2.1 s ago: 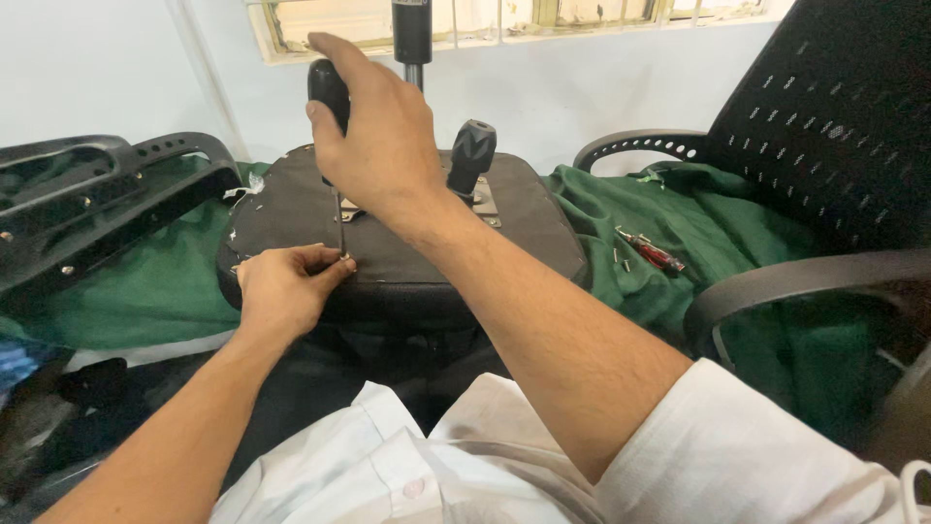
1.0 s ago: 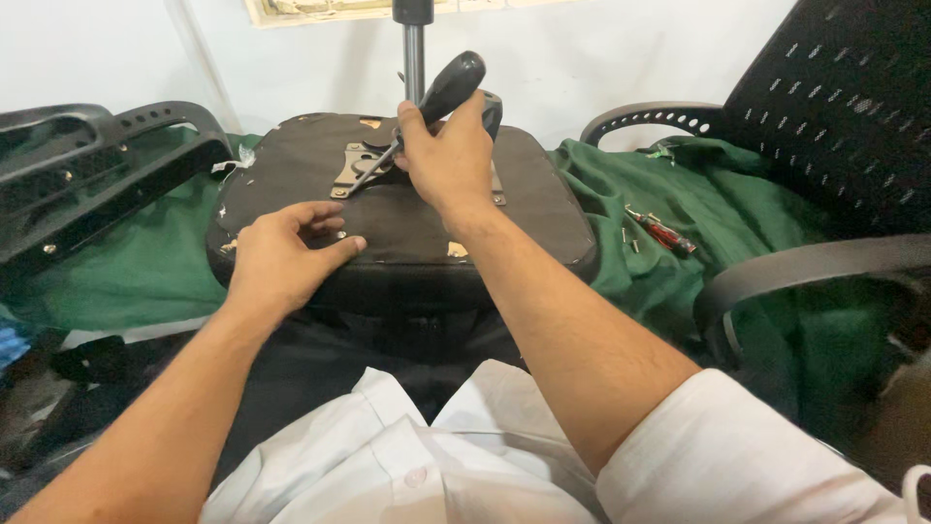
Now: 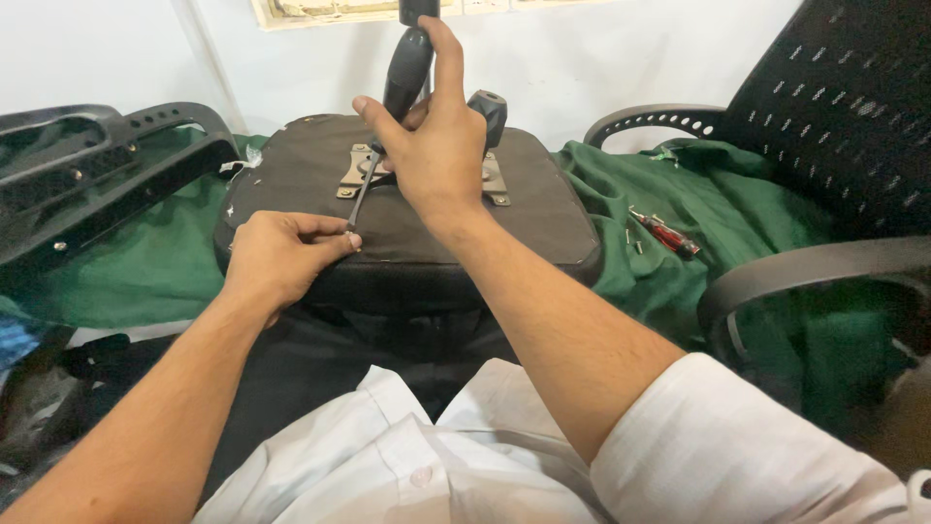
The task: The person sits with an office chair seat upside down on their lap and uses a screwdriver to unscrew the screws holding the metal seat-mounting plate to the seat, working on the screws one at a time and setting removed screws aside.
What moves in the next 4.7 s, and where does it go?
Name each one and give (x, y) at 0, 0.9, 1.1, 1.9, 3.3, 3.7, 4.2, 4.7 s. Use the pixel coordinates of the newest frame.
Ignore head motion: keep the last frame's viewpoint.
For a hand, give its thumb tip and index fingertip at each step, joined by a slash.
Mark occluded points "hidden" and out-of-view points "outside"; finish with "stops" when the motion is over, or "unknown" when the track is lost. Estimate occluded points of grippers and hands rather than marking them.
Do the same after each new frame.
black-handled screwdriver: (388, 122) (350, 115) (334, 113) (331, 120) (324, 111) (317, 118) stops
right hand: (360, 101)/(427, 19) (311, 108)/(361, 2) (297, 103)/(336, 1) (286, 68)/(308, 13) (311, 60)/outside (272, 56)/(276, 5) (275, 56)/(288, 8) (278, 61)/outside

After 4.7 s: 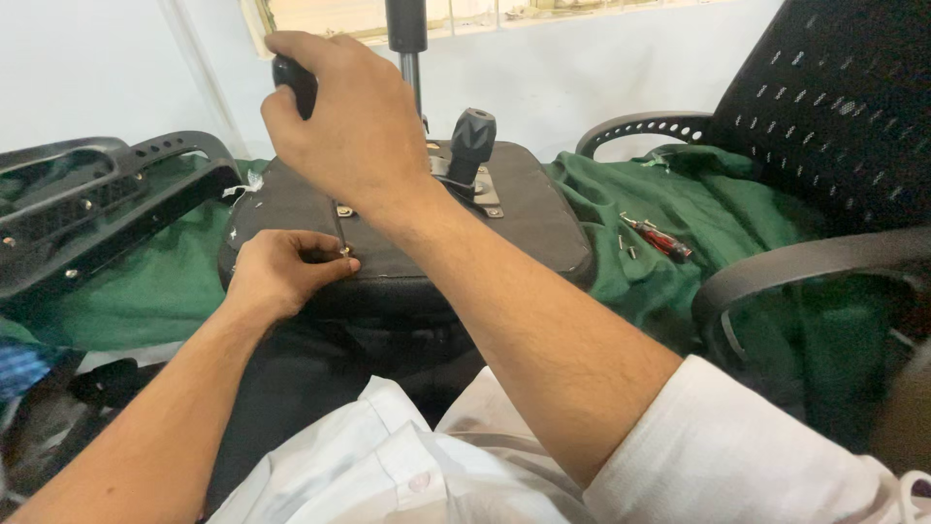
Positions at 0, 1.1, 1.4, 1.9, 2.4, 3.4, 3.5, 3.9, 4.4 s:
black-handled screwdriver: (313, 140) (315, 138) (317, 139) (318, 141) (323, 141) (344, 142) (345, 146) (358, 149) (347, 147)
right hand: (276, 89)/(274, 32) (286, 87)/(285, 36) (259, 88)/(287, 47) (277, 88)/(268, 42) (284, 97)/(278, 46) (316, 112)/(317, 49) (305, 111)/(320, 62) (335, 113)/(339, 66) (322, 125)/(333, 63)

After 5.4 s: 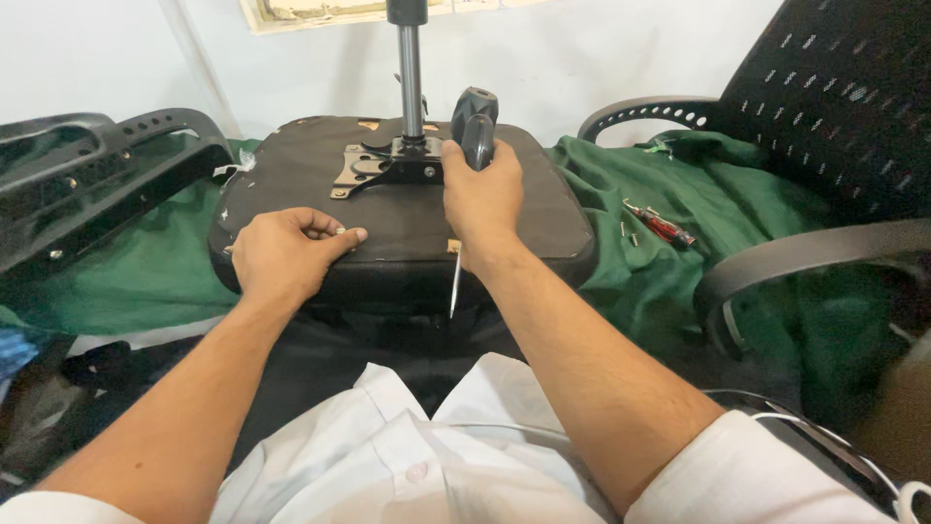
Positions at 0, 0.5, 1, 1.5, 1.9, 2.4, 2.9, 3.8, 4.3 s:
black-handled screwdriver: (471, 182) (448, 186) (427, 141) (380, 110) (371, 127) (350, 121) (332, 113) stops
left hand: (359, 237)/(335, 236) (360, 236)/(335, 239) (344, 245)/(336, 229) stops
right hand: (451, 140)/(471, 146) (418, 142)/(427, 171) (414, 106)/(442, 96) (364, 93)/(393, 56) (353, 117)/(377, 76) (326, 117)/(358, 2) (309, 88)/outside (306, 90)/(302, 5) (292, 95)/(308, 2)

